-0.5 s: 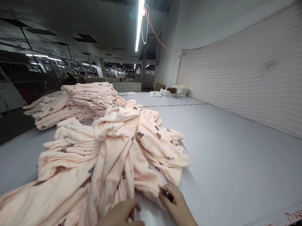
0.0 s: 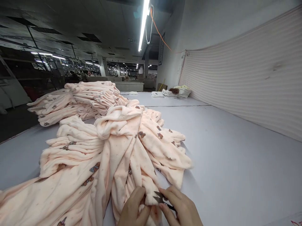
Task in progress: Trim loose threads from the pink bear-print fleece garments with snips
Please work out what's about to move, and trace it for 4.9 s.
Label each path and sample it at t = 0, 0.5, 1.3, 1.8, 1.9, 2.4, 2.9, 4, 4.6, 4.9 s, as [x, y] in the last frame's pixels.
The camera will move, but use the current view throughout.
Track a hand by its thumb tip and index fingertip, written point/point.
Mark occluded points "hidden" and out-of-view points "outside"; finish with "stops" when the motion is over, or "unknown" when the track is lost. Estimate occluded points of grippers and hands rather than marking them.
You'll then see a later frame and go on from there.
black thread snips: [162, 199] [166, 200] [165, 199] [183, 178] [183, 180] [182, 188] [181, 178] [179, 187] [184, 179] [183, 172]
pink bear-print fleece garment: hidden hidden [163, 152] [163, 157] [163, 158] [164, 163] [164, 164] [163, 166] [163, 167] hidden
pink bear-print fleece garment: hidden hidden hidden hidden hidden hidden hidden hidden [167, 147] [163, 153]
left hand: [146, 203]/[147, 207] [146, 205]/[148, 202] [150, 193]/[150, 205] unknown
right hand: [162, 202]/[157, 191] [157, 207]/[157, 198] [162, 198]/[158, 194] [179, 180]/[175, 181] [178, 180]/[175, 182] [178, 183]/[179, 190] [178, 177]/[181, 181] [178, 189]/[173, 181] [182, 181]/[178, 174] [186, 174]/[180, 172]

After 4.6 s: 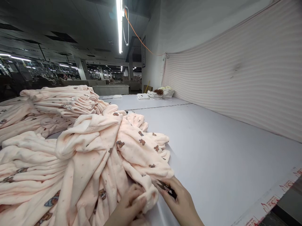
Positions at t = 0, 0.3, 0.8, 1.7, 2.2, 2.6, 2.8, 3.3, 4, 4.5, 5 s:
black thread snips: [166, 188] [167, 178] [166, 174] [165, 185] [167, 190] [166, 197] [167, 195] [172, 193] [157, 189] [163, 180] [160, 207]
pink bear-print fleece garment: [146, 156] [144, 162] [144, 163] [143, 168] [142, 170] [143, 173] [142, 173] [143, 174] [141, 176] [142, 176] [128, 173]
left hand: [147, 196]/[146, 206] [147, 206]/[147, 203] [155, 189]/[158, 189] [149, 187]/[150, 188] [142, 188]/[148, 189] [145, 195]/[147, 197] [145, 197]/[147, 197] [147, 195]/[150, 197] [144, 171]/[148, 173] [144, 188]/[147, 175] [119, 177]/[123, 170]
right hand: [164, 190]/[160, 183] [169, 180]/[164, 179] [167, 175]/[165, 174] [158, 187]/[162, 187] [160, 191]/[158, 192] [162, 198]/[156, 189] [163, 194]/[157, 189] [163, 192]/[161, 186] [152, 188]/[154, 196] [158, 178]/[157, 189] [156, 209]/[154, 214]

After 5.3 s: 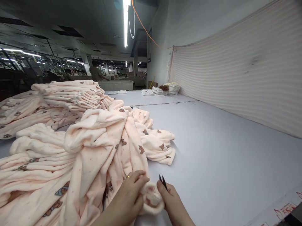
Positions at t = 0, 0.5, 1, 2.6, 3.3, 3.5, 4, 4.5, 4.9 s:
black thread snips: [163, 183] [169, 163] [174, 183] [176, 197] [173, 150] [175, 143] [184, 171] [181, 178] [177, 180]
pink bear-print fleece garment: [139, 173] [134, 166] hidden hidden hidden hidden hidden hidden hidden
pink bear-print fleece garment: [157, 149] [155, 148] [152, 162] [154, 170] hidden hidden hidden hidden hidden
pink bear-print fleece garment: hidden hidden [164, 142] [164, 142] [160, 143] [159, 144] [163, 151] [164, 158] [163, 158]
left hand: [139, 200]/[149, 194] [149, 206]/[150, 211] unknown
right hand: [156, 181]/[156, 195] [173, 167]/[167, 158] [167, 183]/[166, 186] [172, 198]/[167, 188] [176, 154]/[172, 144] [175, 145]/[174, 146] [174, 171]/[172, 169] [174, 177]/[172, 173] [176, 180]/[172, 173]

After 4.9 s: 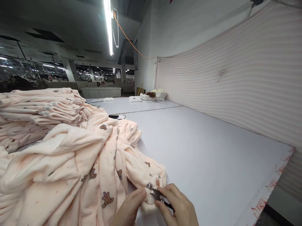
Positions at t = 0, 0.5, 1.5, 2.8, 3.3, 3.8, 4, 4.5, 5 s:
black thread snips: [160, 198] [165, 176] [172, 196] [153, 216] [157, 194] [165, 187] [161, 191] [158, 204] [159, 201]
pink bear-print fleece garment: hidden [146, 175] [148, 190] [130, 206] [119, 204] hidden hidden hidden hidden
pink bear-print fleece garment: hidden hidden hidden hidden hidden [142, 189] [139, 186] [135, 190] [134, 198]
left hand: [148, 190]/[156, 192] [138, 221]/[142, 215] [151, 216]/[152, 203] [134, 212]/[143, 211] [102, 212]/[114, 207] outside/[133, 221] [140, 196]/[138, 184] [137, 203]/[139, 196] outside/[143, 217]
right hand: [160, 198]/[156, 189] [166, 179]/[162, 177] [164, 192]/[162, 203] [150, 215]/[146, 210] [156, 203]/[151, 187] [161, 181]/[160, 195] [156, 183]/[155, 198] [145, 204]/[148, 196] [151, 197]/[152, 200]

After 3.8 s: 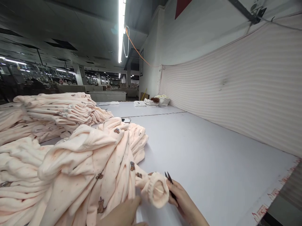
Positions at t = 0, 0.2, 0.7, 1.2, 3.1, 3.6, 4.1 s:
black thread snips: [170, 184] [168, 186] [165, 198] [166, 194] [155, 158] [174, 157] hidden
pink bear-print fleece garment: [150, 184] [149, 180] [145, 184] [145, 190] hidden hidden hidden
pile of pink fleece garments: [78, 177] [78, 177] [78, 177] [78, 177] [63, 214] [49, 215] [22, 217]
pink bear-print fleece garment: hidden hidden hidden hidden hidden [118, 210] [122, 194]
left hand: [144, 224]/[143, 211] [149, 188]/[147, 179] [147, 194]/[147, 191] [147, 211]/[153, 205] [69, 196]/[68, 184] unknown
right hand: [168, 178]/[166, 191] [163, 179]/[162, 192] [154, 197]/[156, 191] [159, 190]/[159, 193] [147, 154]/[145, 155] [165, 157]/[164, 154] unknown

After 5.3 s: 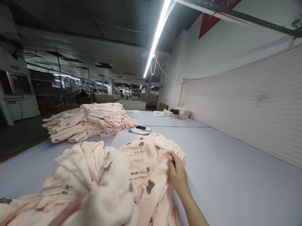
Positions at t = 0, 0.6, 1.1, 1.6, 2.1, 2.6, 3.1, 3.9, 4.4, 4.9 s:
black thread snips: [172, 159] [173, 165] [175, 178] [185, 169] [190, 177] [166, 189] [162, 175] [185, 162] [175, 156] [173, 174]
pink bear-print fleece garment: [152, 176] [154, 177] [158, 182] [160, 178] [158, 184] [140, 191] hidden hidden hidden hidden
pink bear-print fleece garment: hidden hidden hidden hidden hidden [148, 151] [146, 163] [166, 163] [154, 184] hidden
pink bear-print fleece garment: hidden hidden hidden hidden hidden hidden hidden hidden [152, 153] [151, 160]
right hand: [171, 159]/[169, 153] [170, 164]/[167, 166] [172, 176]/[170, 178] [178, 168]/[177, 171] [182, 175]/[179, 180] [165, 189]/[160, 193] [156, 173]/[155, 177] [180, 159]/[180, 170] [171, 153]/[170, 149] [164, 172]/[163, 174]

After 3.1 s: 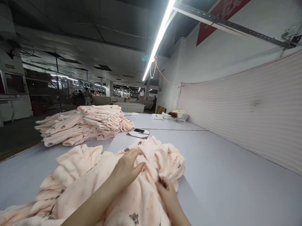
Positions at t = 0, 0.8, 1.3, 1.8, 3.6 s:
black thread snips: [162, 182] [186, 168] [175, 162] [174, 181] [166, 178]
pink bear-print fleece garment: [146, 169] [167, 169] [155, 193] hidden hidden
pink bear-print fleece garment: hidden hidden [151, 158] [151, 166] [152, 171]
left hand: [142, 163]/[143, 157] [171, 190]/[172, 172] [151, 183]/[156, 192] [143, 196]/[141, 194] [158, 180]/[161, 182]
right hand: [156, 180]/[155, 184] [181, 165]/[181, 176] [172, 158]/[170, 153] [165, 179]/[163, 180] [170, 180]/[166, 174]

